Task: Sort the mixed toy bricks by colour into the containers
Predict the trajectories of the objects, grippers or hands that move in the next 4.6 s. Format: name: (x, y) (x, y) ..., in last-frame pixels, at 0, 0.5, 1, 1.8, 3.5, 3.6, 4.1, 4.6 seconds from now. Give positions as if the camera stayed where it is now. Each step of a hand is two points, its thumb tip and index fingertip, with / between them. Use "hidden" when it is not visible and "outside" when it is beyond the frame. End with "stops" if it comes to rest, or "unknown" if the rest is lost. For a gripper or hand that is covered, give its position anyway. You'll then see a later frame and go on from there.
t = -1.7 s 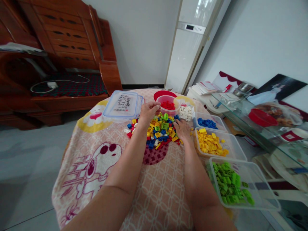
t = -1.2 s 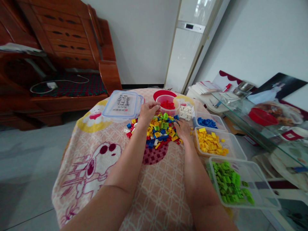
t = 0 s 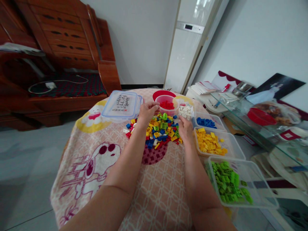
small blue toy brick: (175, 117) hidden hidden (184, 116) hidden hidden hidden hidden
right hand: (180, 120)/(176, 116) (173, 124)/(172, 117) (175, 124)/(172, 116) (184, 120)/(181, 117) (177, 128)/(173, 131) (177, 127)/(174, 131) (190, 120)/(187, 118) (190, 121)/(188, 117)

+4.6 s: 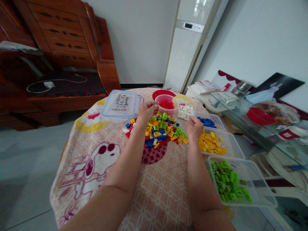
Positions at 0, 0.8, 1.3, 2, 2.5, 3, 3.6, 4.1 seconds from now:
small blue toy brick: (178, 124) (190, 122) (197, 121) hidden hidden hidden hidden hidden
right hand: (189, 120)/(187, 117) (177, 126)/(175, 130) (193, 120)/(192, 119) (172, 125)/(169, 117) (174, 124)/(170, 121) (179, 125)/(176, 126) (175, 125)/(172, 129) (182, 122)/(178, 120)

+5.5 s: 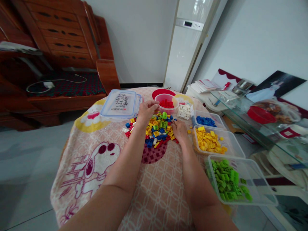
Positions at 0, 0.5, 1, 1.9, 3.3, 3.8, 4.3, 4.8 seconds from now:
right hand: (173, 124)/(170, 125) (194, 120)/(198, 113) (173, 123)/(171, 113) (174, 124)/(170, 124) (191, 119)/(193, 112) (172, 122)/(168, 116) (176, 124)/(172, 124) (173, 124)/(169, 122)

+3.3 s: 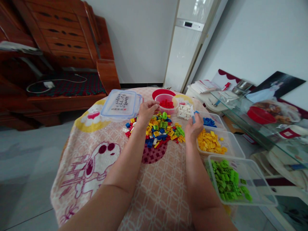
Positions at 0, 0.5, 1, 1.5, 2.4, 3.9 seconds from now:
small blue toy brick: hidden hidden hidden hidden (174, 122) (187, 117)
right hand: (191, 119)/(193, 112) (172, 122)/(168, 116) (176, 124)/(172, 124) (173, 124)/(169, 122) (189, 119)/(189, 113) (188, 119)/(186, 115)

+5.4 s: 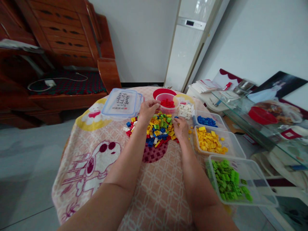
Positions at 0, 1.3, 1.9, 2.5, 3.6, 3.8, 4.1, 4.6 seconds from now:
small blue toy brick: hidden hidden hidden hidden (187, 120) (199, 118) hidden hidden
right hand: (174, 121)/(171, 121) (177, 125)/(174, 124) (176, 128)/(175, 129) (175, 130)/(174, 131) (189, 120)/(187, 121) (203, 118)/(201, 118) (185, 119)/(182, 120) (177, 126)/(174, 125)

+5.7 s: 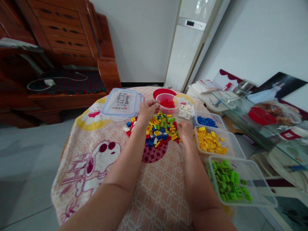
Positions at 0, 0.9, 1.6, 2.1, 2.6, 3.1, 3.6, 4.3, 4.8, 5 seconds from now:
left hand: (160, 105)/(160, 103) (160, 104)/(160, 103) (159, 104)/(159, 103) (158, 104)/(159, 102) (154, 102)/(155, 101) (155, 102)/(155, 101) (155, 102)/(155, 102) (152, 103)/(153, 102) stops
right hand: (178, 126)/(176, 127) (199, 120)/(203, 114) (178, 122)/(174, 121) (198, 117)/(196, 113) (197, 116)/(195, 115) (200, 113)/(198, 115) (185, 95)/(184, 94) (175, 124)/(173, 124) (178, 118)/(178, 118) (179, 116)/(178, 115)

